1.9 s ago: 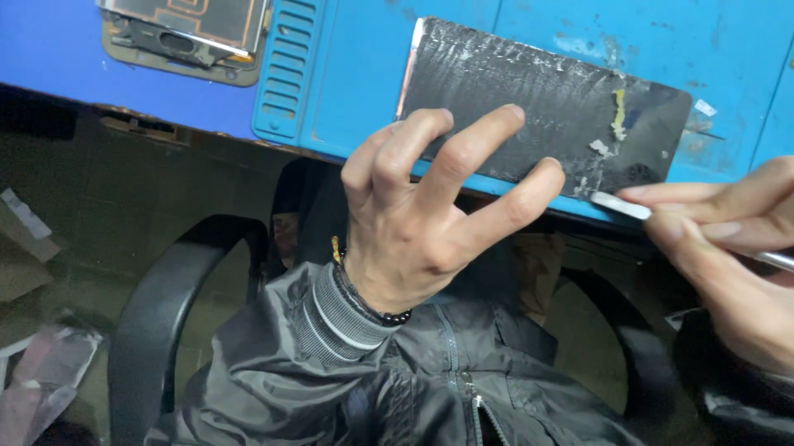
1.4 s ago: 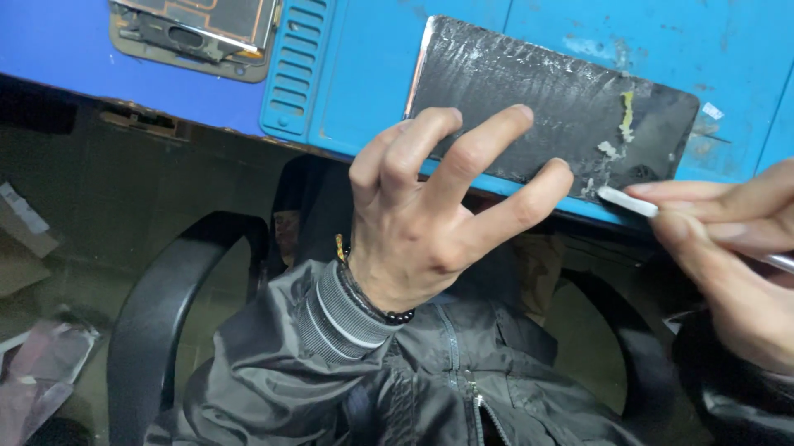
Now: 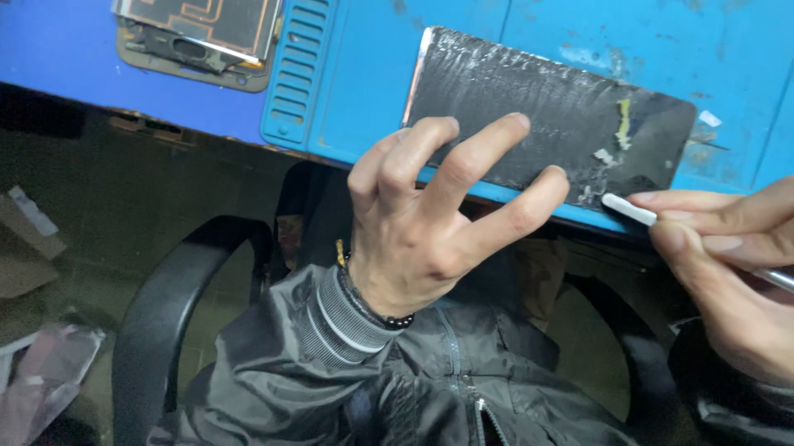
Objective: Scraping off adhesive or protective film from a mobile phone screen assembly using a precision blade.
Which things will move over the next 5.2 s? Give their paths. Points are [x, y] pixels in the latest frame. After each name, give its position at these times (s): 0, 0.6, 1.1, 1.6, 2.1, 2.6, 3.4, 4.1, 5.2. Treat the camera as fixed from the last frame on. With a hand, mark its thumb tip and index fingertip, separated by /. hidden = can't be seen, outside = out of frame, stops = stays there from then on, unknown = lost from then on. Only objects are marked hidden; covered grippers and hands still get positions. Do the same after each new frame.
silver precision knife: [643, 214] [633, 205] [637, 208] [643, 212] [636, 218] [637, 220] [637, 210] [627, 203] [713, 154]
right hand: [676, 227]/[693, 231] [663, 220]/[706, 223] [672, 229]/[702, 229] [678, 228]/[710, 233] [669, 242]/[708, 246] [673, 240]/[699, 248] [673, 234]/[706, 240] [655, 215]/[681, 234] [741, 181]/[739, 152]

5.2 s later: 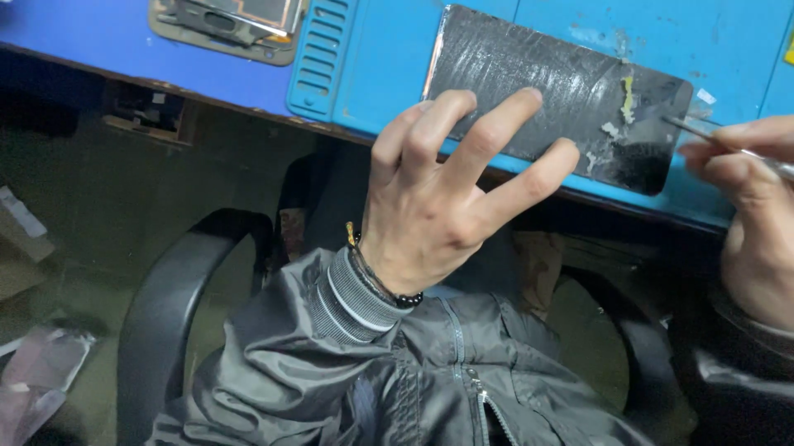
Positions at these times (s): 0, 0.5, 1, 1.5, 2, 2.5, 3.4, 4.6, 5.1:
silver precision knife: [705, 135] [655, 166] [628, 176] [645, 188] [642, 190] [622, 189] [643, 189] [635, 189] [648, 188]
right hand: [731, 159]/[728, 133] [673, 183]/[761, 145] [655, 197]/[713, 190] [684, 200]/[715, 189] [681, 209]/[724, 189] [666, 204]/[669, 206] [683, 215]/[731, 189] [675, 209]/[724, 184] [682, 194]/[696, 191]

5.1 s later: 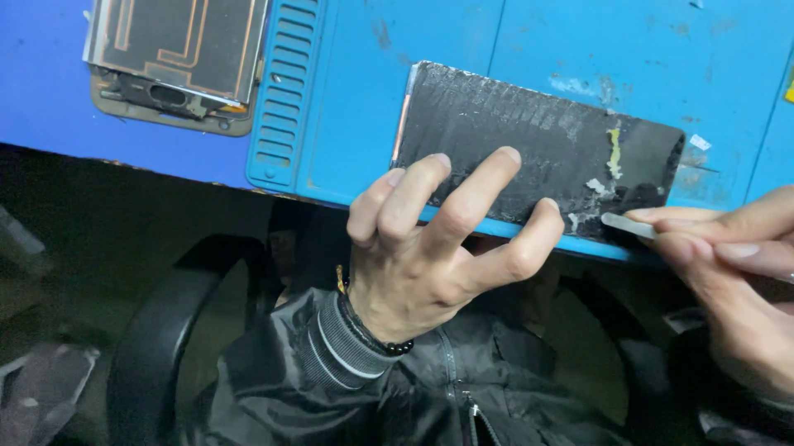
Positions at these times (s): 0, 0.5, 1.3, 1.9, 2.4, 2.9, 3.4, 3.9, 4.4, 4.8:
silver precision knife: [643, 229] [633, 229] [616, 223] [626, 226] [622, 226] [613, 227] [614, 226] [614, 230] [619, 230] [602, 227]
right hand: [677, 238]/[693, 236] [676, 249]/[714, 248] [646, 249]/[710, 237] [666, 240]/[688, 257] [664, 249]/[711, 246] [652, 249]/[680, 250] [645, 242]/[709, 239] [647, 253]/[667, 257] [650, 241]/[663, 254] [634, 260]/[670, 266]

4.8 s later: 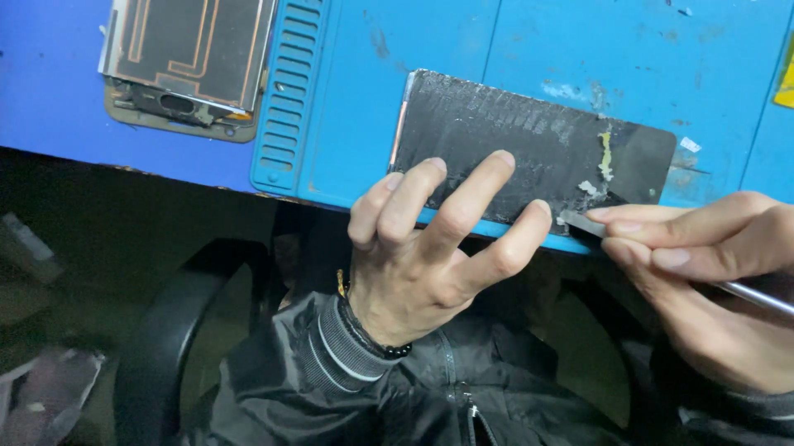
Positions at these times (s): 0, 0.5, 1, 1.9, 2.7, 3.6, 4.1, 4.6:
silver precision knife: [595, 228] [598, 227] [604, 229] [598, 222] [611, 224] [594, 219] [649, 212] [650, 220]
left hand: [518, 207]/[540, 203] [517, 203]/[539, 202] [520, 203]/[539, 202] [517, 206]/[542, 202] [521, 206]/[541, 205] [519, 207]/[543, 200] [491, 222]/[536, 188] [499, 207]/[546, 202]
right hand: [627, 260]/[662, 265] [625, 253]/[651, 260] [630, 248]/[654, 257] [624, 248]/[646, 272] [635, 233]/[644, 262] [618, 247]/[692, 249] [693, 211]/[767, 200] [683, 226]/[742, 224]

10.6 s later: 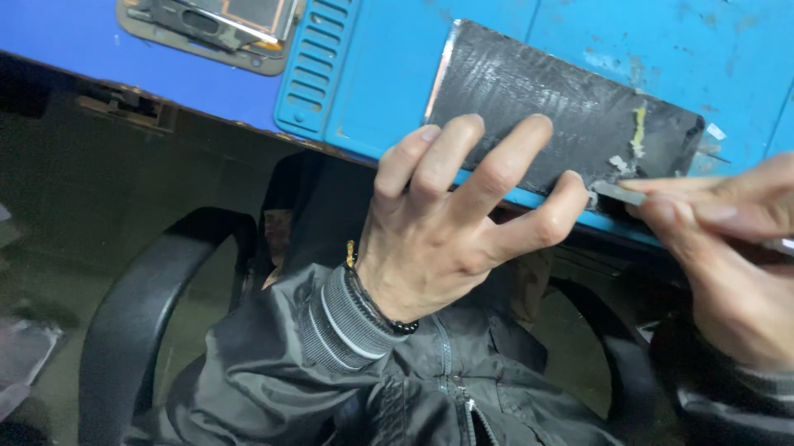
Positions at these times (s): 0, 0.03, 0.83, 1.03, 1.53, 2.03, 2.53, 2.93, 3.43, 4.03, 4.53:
silver precision knife: [634, 197] [632, 195] [636, 195] [633, 194] [630, 194] [630, 194] [634, 191] [647, 205] [647, 206] [646, 198] [651, 201]
right hand: [666, 208]/[718, 212] [663, 208]/[719, 208] [662, 212]/[729, 219] [661, 202]/[719, 214] [656, 201]/[696, 211] [660, 205]/[713, 210] [662, 200]/[709, 216] [680, 210]/[738, 217] [676, 217]/[728, 232] [671, 211]/[724, 214] [676, 214]/[716, 222]

